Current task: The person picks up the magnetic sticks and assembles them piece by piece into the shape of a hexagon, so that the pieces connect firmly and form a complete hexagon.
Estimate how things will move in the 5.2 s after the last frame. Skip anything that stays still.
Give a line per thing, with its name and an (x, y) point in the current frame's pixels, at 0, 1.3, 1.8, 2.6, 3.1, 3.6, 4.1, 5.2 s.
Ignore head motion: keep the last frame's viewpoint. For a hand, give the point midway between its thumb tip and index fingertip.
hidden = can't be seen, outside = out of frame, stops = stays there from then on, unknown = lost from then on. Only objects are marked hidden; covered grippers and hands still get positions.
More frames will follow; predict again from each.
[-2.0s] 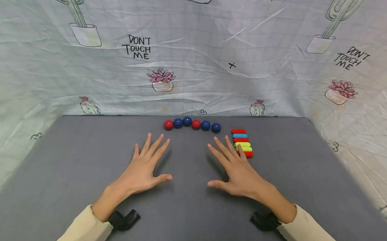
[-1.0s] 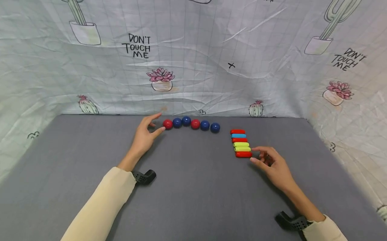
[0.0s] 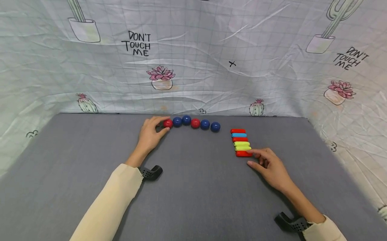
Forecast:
red magnetic ball: (168, 124) (163, 129) (172, 136) (183, 163) (187, 172) (186, 173) (187, 175) (182, 178)
red magnetic stick: (244, 154) (244, 159) (237, 158) (217, 162) (207, 168) (205, 173) (204, 174) (197, 175)
left hand: (167, 123) (165, 128) (173, 135) (184, 164) (188, 172) (188, 173) (189, 175) (193, 179)
right hand: (248, 158) (246, 161) (238, 160) (218, 164) (208, 169) (205, 174) (204, 175) (198, 174)

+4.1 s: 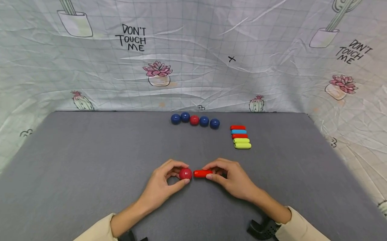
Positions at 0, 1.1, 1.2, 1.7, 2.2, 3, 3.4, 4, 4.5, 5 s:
red magnetic ball: (186, 174) (181, 177) (179, 177) (175, 178) stops
red magnetic stick: (203, 173) (196, 174) (194, 173) (190, 171) (189, 168) (186, 168) stops
blue magnetic ball: (215, 124) (215, 124) (215, 124) (215, 124) (215, 124) (214, 124) (213, 127) (215, 129) (213, 143) (206, 156)
right hand: (203, 174) (197, 173) (195, 172) (195, 162) (210, 128) (210, 123) (210, 125) (212, 128) (212, 143) (206, 155)

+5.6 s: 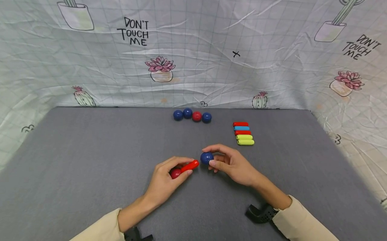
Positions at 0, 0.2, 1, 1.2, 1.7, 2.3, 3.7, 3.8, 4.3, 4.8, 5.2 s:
red magnetic ball: (176, 173) (176, 174) (176, 174) (178, 176) (177, 178) (175, 195) stops
red magnetic stick: (190, 166) (190, 166) (191, 167) (192, 169) (190, 171) (185, 183) (182, 185) stops
blue magnetic ball: (207, 159) (207, 159) (205, 161) (204, 160) (204, 162) (198, 168) (192, 165) (191, 165) (188, 163) stops
right hand: (206, 158) (206, 158) (205, 160) (205, 159) (205, 160) (199, 165) (226, 151) (232, 148) (248, 144) stops

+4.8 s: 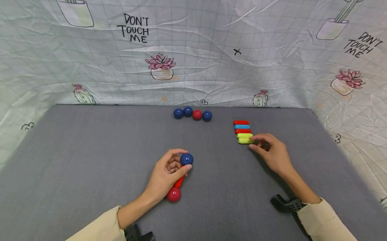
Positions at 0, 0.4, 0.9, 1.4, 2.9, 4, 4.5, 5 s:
red magnetic ball: (174, 195) (174, 195) (174, 196) (173, 195) (173, 195) (178, 206) stops
red magnetic stick: (180, 181) (180, 182) (180, 182) (179, 182) (179, 182) (177, 188) stops
blue magnetic ball: (187, 160) (187, 160) (187, 161) (187, 160) (187, 160) (174, 167) stops
yellow magnetic stick: (246, 141) (245, 142) (246, 143) (237, 143) (203, 157) (185, 156) stops
right hand: (251, 143) (250, 144) (249, 145) (240, 146) (207, 157) (188, 151) (199, 134) (205, 118)

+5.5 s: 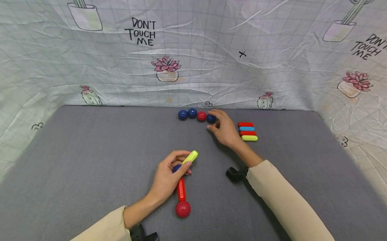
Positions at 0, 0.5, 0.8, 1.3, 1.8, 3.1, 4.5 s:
red magnetic ball: (183, 210) (183, 209) (183, 209) (182, 210) (182, 210) (208, 218) (211, 212)
red magnetic stick: (181, 190) (181, 190) (181, 190) (181, 191) (181, 191) (196, 201) (197, 199)
blue magnetic ball: (177, 169) (177, 169) (177, 169) (177, 169) (177, 170) (185, 186) (184, 187)
yellow magnetic stick: (190, 158) (190, 158) (190, 158) (190, 159) (191, 159) (191, 170) (186, 169)
blue magnetic ball: (211, 118) (212, 124) (212, 126) (210, 134) (207, 144) (197, 153) (189, 152)
right hand: (207, 119) (209, 124) (208, 126) (208, 135) (203, 147) (194, 155) (249, 144)

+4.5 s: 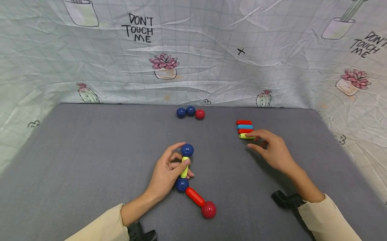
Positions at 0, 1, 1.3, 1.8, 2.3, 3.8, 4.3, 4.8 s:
red magnetic ball: (209, 210) (212, 205) (212, 205) (212, 206) (212, 206) (214, 205) stops
blue magnetic ball: (182, 185) (182, 186) (182, 186) (182, 187) (182, 187) (182, 188) (182, 197) (181, 197)
yellow magnetic stick: (184, 167) (182, 169) (182, 169) (182, 169) (182, 169) (181, 171) (177, 180) (177, 180)
blue magnetic ball: (187, 150) (182, 151) (183, 151) (183, 152) (183, 152) (181, 153) (172, 161) (170, 162)
yellow magnetic stick: (247, 136) (248, 138) (247, 139) (235, 136) (213, 139) (193, 144) (183, 149) (182, 149)
right hand: (247, 142) (250, 141) (250, 142) (238, 137) (215, 139) (195, 140) (185, 143) (193, 132)

